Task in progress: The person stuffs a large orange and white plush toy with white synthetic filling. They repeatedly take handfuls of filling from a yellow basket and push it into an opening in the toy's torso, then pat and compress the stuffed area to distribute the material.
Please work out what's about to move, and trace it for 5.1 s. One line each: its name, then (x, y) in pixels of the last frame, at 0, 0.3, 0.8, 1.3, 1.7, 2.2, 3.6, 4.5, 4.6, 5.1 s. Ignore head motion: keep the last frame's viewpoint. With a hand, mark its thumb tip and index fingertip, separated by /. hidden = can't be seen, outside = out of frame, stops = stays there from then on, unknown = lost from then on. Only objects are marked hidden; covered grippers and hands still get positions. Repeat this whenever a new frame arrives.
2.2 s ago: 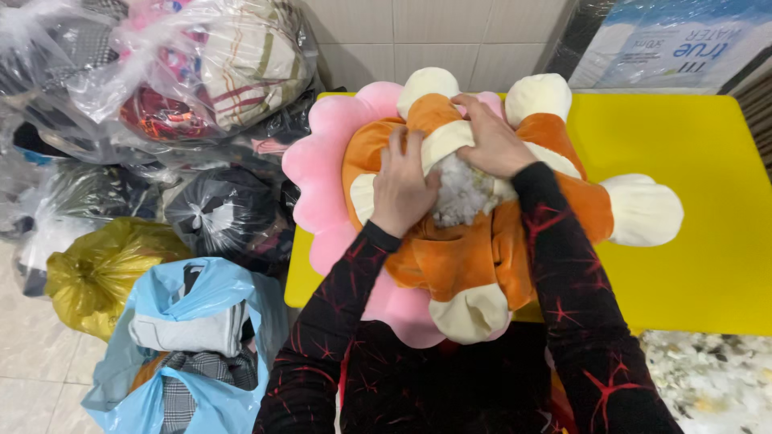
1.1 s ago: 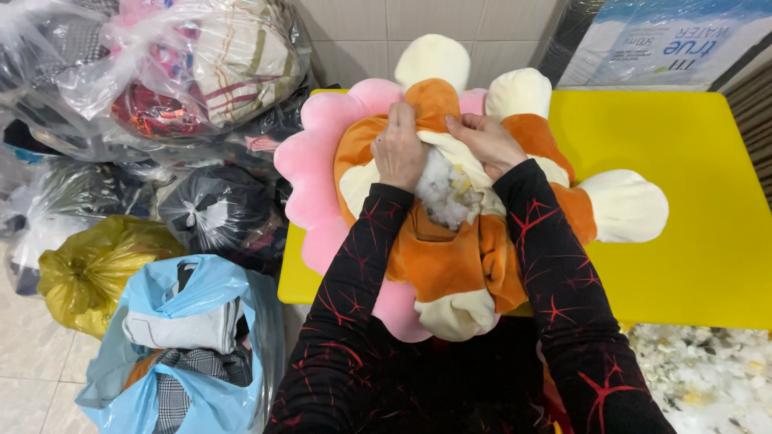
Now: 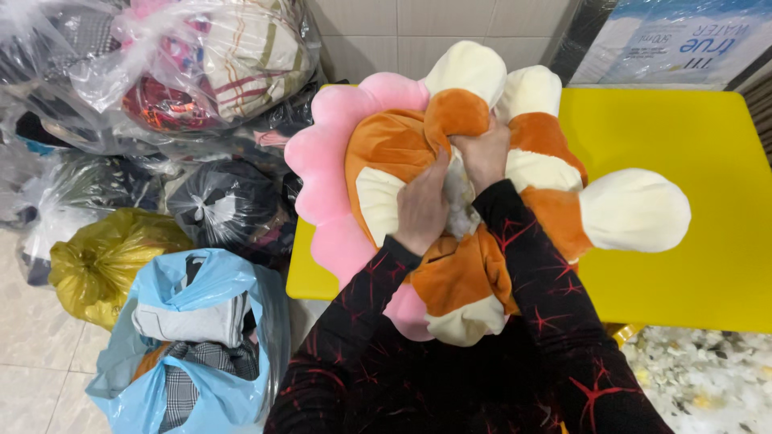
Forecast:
left hand: (439, 187)/(443, 147) (434, 121)/(421, 108) (461, 126)/(453, 107) (459, 141)/(444, 143) (444, 143)/(444, 123) (448, 171)/(443, 175) (405, 103)/(378, 71) (434, 200)/(454, 176) (434, 195)/(442, 183) (439, 186)/(448, 154)
right hand: (453, 136)/(464, 113) (455, 135)/(460, 111) (466, 155)/(461, 130) (472, 146)/(472, 127) (458, 149)/(463, 117) (471, 133)/(470, 116) (509, 156)/(534, 108) (516, 239)/(525, 207) (517, 240)/(526, 208) (459, 196)/(486, 134)

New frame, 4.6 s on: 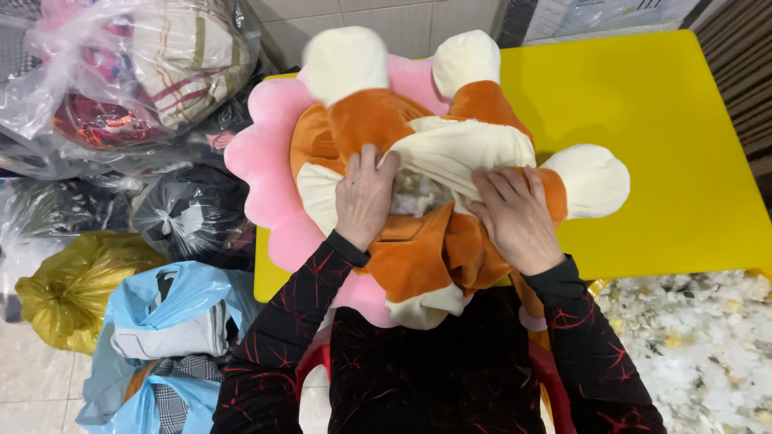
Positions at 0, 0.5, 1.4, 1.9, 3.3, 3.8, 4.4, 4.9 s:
orange and white plush toy with pink mane: (416, 178) (420, 175) (418, 172) (418, 174) (416, 175) (423, 173) (417, 169) (419, 163)
left hand: (386, 173)/(392, 159) (385, 163)/(390, 129) (443, 150)/(441, 101) (415, 154)/(416, 104) (442, 159)/(435, 140) (449, 110)/(428, 110) (410, 82)/(411, 72) (432, 87)/(420, 64)
right hand: (471, 207)/(476, 173) (411, 171)/(425, 103) (462, 166)/(483, 131) (446, 169)/(471, 115) (497, 149)/(501, 122) (495, 118)/(526, 75) (428, 158)/(441, 78) (452, 117)/(466, 70)

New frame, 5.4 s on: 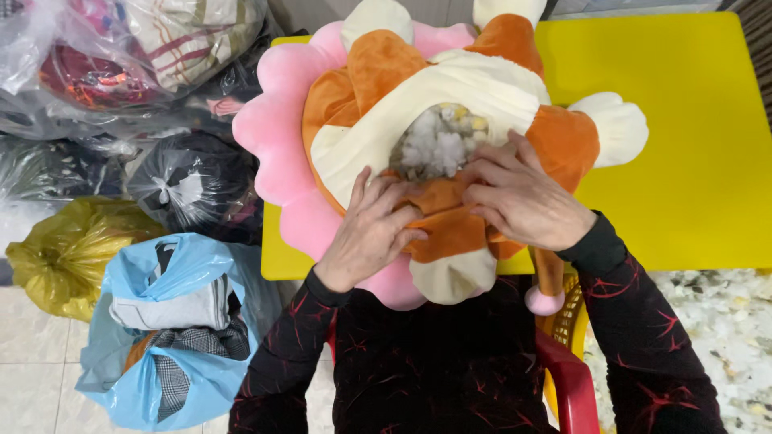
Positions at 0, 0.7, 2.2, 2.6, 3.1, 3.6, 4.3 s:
orange and white plush toy with pink mane: (428, 147) (433, 151) (413, 162) (413, 162) (413, 162) (413, 162) (418, 136)
handful of white synthetic filling: hidden hidden (658, 374) (666, 388) (704, 375) (504, 131) (415, 190)
left hand: (428, 244)/(422, 220) (444, 275)/(436, 250) (659, 380)/(670, 325) (665, 390)/(700, 349) (688, 363)/(705, 334) (489, 154)/(498, 108) (399, 186)/(410, 153)
right hand: (481, 221)/(468, 206) (512, 250)/(513, 208) (657, 381)/(672, 364) (676, 383)/(687, 362) outside/(725, 363) (619, 204)/(630, 129) (431, 197)/(434, 193)

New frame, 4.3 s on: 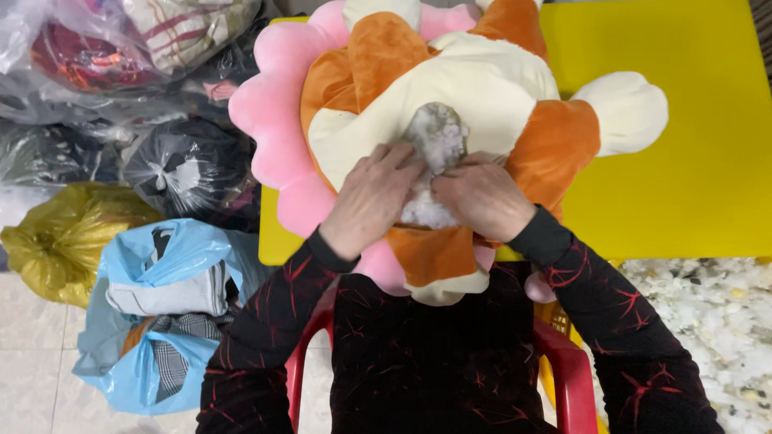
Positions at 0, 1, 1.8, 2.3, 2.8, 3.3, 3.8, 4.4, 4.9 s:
handful of white synthetic filling: (428, 193) (417, 166) hidden hidden hidden hidden hidden hidden hidden
left hand: (413, 190)/(425, 156) (429, 243)/(421, 229) (410, 192)/(405, 190) (413, 218)/(401, 194) (429, 213)/(413, 196) (429, 210)/(415, 191) (421, 204)/(402, 171) (453, 216)/(442, 186) (469, 242)/(461, 216)
right hand: (444, 200)/(447, 196) (451, 195)/(443, 159) (433, 225)/(428, 178) (436, 194)/(438, 182) (451, 184)/(453, 178) (455, 169)/(459, 167) (425, 244)/(431, 184) (473, 218)/(460, 162) (479, 190)/(470, 142)

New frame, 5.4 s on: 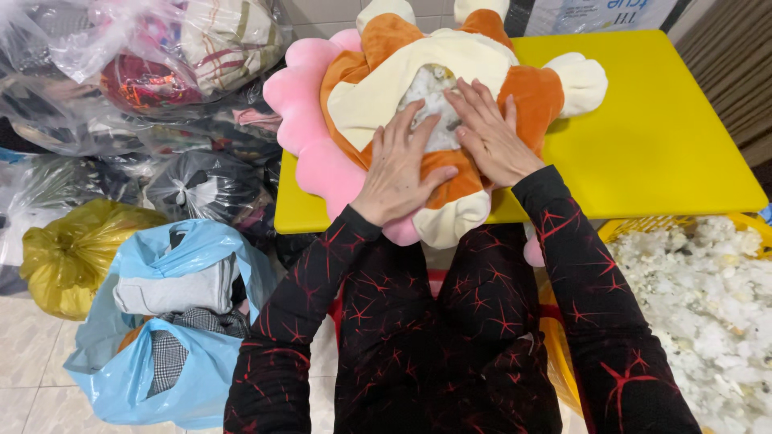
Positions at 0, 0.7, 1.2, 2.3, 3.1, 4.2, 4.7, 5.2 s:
left hand: (457, 173)/(436, 112) (436, 160)/(425, 137) (434, 137)/(429, 133) (433, 170)/(422, 143) (427, 173)/(418, 152) (459, 189)/(444, 142) (441, 160)/(435, 149) (438, 149)/(435, 148)
right hand: (460, 130)/(450, 92) (451, 149)/(453, 143) (447, 143)/(448, 116) (457, 176)/(452, 129) (451, 194)/(449, 142) (465, 200)/(470, 123) (453, 186)/(452, 116) (450, 162)/(459, 166)

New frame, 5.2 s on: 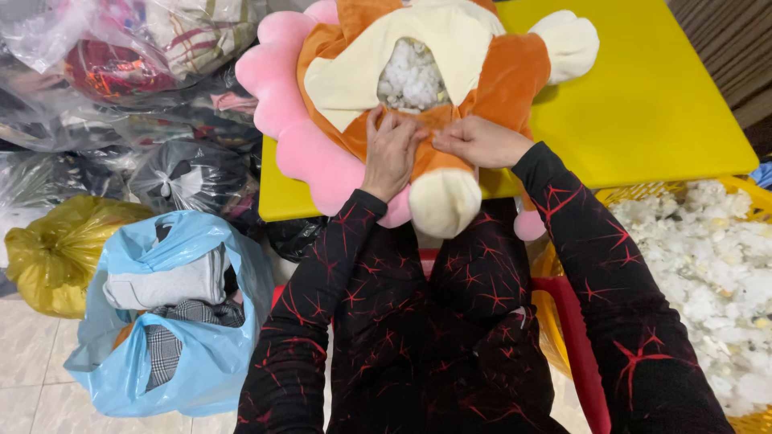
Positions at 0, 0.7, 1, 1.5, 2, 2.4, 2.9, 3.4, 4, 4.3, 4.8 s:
left hand: (424, 132)/(421, 131) (408, 138)/(409, 97) (417, 137)/(410, 97) (395, 161)/(383, 178) (424, 137)/(412, 131) (426, 113)/(402, 105) (398, 108)/(399, 104) (390, 113)/(409, 109) (391, 140)/(417, 131) (411, 140)/(435, 144) (430, 128)/(427, 122)
right hand: (437, 145)/(447, 149) (432, 176)/(419, 112) (435, 187)/(431, 149) (478, 148)/(482, 148) (440, 146)/(457, 138) (449, 128)/(443, 125) (431, 121)/(437, 109) (417, 152)/(417, 117) (417, 152)/(439, 143) (488, 114)/(479, 112) (445, 140)/(445, 128)

